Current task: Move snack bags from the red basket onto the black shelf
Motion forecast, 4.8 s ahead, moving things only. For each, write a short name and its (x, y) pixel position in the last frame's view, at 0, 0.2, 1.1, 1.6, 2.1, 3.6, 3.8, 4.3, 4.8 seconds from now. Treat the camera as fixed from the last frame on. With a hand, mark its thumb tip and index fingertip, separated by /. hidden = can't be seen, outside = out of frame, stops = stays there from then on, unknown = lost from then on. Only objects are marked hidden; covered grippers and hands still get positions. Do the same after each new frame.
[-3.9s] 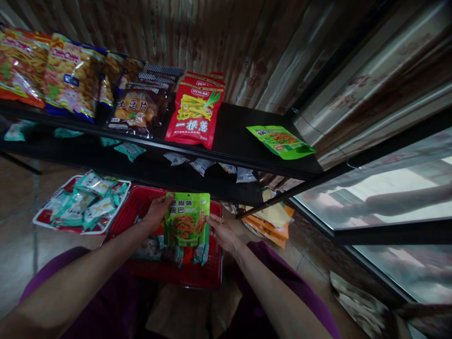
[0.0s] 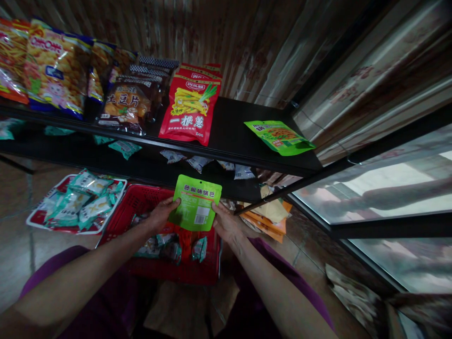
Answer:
green rice cracker snack bag: (195, 203) (198, 208) (195, 213) (189, 201) (194, 198) (191, 201) (191, 202) (202, 203) (198, 202)
left hand: (183, 200)/(185, 199) (186, 203)/(188, 203) (185, 198)/(183, 200) (176, 194)/(177, 193) (187, 208)/(186, 199) (189, 210)/(189, 207) (189, 213)/(191, 208) (193, 221)/(197, 207) (184, 205)/(187, 202)
right hand: (211, 204)/(209, 201) (218, 197)/(216, 196) (212, 198)/(211, 199) (205, 213)/(205, 209) (208, 208)/(208, 206) (201, 215)/(200, 202) (197, 219)/(199, 200) (205, 219)/(201, 205) (211, 212)/(202, 205)

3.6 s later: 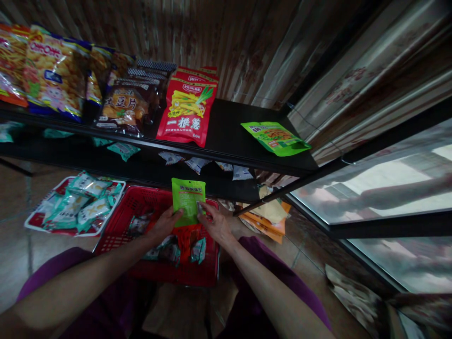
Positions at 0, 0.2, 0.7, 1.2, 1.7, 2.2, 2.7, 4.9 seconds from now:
green rice cracker snack bag: (189, 202) (189, 202) (199, 204) (196, 202) (194, 202) (196, 203) (194, 210) (247, 191)
left hand: (186, 211)/(187, 208) (187, 214)/(189, 208) (190, 221)/(195, 207) (182, 205)/(184, 203) (180, 202)/(182, 203) (184, 210)/(186, 209) (178, 210)/(181, 214) (229, 154)/(221, 156)
right hand: (198, 215)/(197, 203) (195, 220)/(197, 201) (202, 219)/(199, 206) (208, 213)/(199, 206) (204, 212)/(202, 209) (207, 208)/(205, 209) (208, 210)/(204, 211) unknown

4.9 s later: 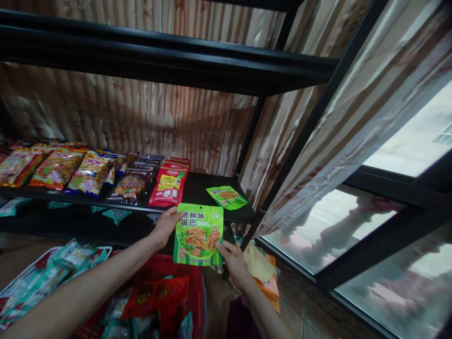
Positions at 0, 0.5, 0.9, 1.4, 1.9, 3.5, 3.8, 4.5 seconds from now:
green rice cracker snack bag: (199, 234) (203, 225) (203, 215) (202, 207) (204, 206) (207, 196) (205, 191) (206, 187)
green rice cracker snack bag: (227, 197) (227, 197) (227, 197) (227, 197) (230, 195) (240, 199) stops
left hand: (187, 213)/(186, 214) (193, 205)/(191, 206) (193, 205)/(194, 206) (194, 205)/(194, 202) (194, 204)/(195, 201) (199, 193)/(198, 192) (198, 188)/(197, 187) (198, 184)/(198, 183)

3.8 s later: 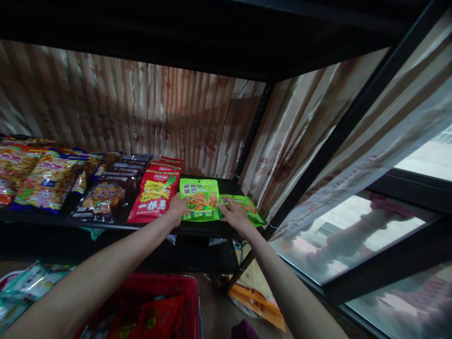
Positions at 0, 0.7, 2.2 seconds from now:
green rice cracker snack bag: (200, 200) (201, 195) (199, 178)
left hand: (191, 197)/(190, 195) (191, 190)/(191, 189) (193, 191)/(188, 183)

